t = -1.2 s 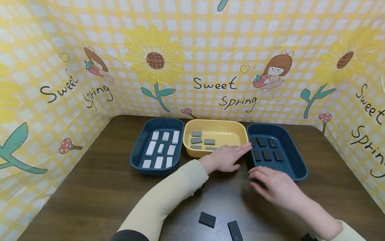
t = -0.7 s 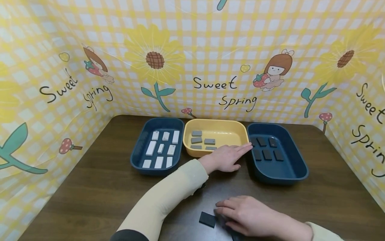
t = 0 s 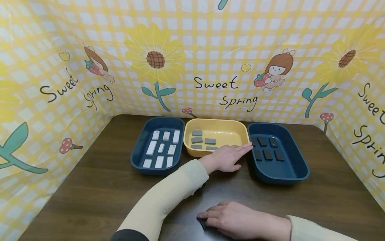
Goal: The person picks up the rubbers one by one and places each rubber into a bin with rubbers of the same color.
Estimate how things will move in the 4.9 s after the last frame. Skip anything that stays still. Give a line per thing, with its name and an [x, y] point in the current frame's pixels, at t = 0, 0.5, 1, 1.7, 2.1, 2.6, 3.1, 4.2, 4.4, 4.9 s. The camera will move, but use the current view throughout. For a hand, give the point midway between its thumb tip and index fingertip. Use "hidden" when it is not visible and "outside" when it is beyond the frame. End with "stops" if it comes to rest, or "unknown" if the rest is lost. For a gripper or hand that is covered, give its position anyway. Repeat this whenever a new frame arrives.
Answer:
black rectangular rubber: [205, 222] [208, 223] [209, 224] [213, 224] [225, 212] [249, 189] [269, 163] [266, 164] stops
right hand: [200, 226] [204, 226] [202, 226] [206, 223] [220, 210] [242, 190] [260, 164] [254, 167] [254, 165] [250, 171]

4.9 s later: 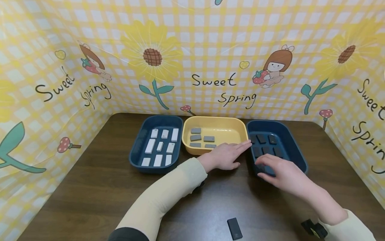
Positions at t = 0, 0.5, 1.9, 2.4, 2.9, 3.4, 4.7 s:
black rectangular rubber: [235, 228] [235, 228] [234, 228] [240, 216] [252, 202] [276, 171] hidden
right hand: [248, 169] [234, 204] [223, 227] [229, 215] [241, 202] [263, 173] unknown

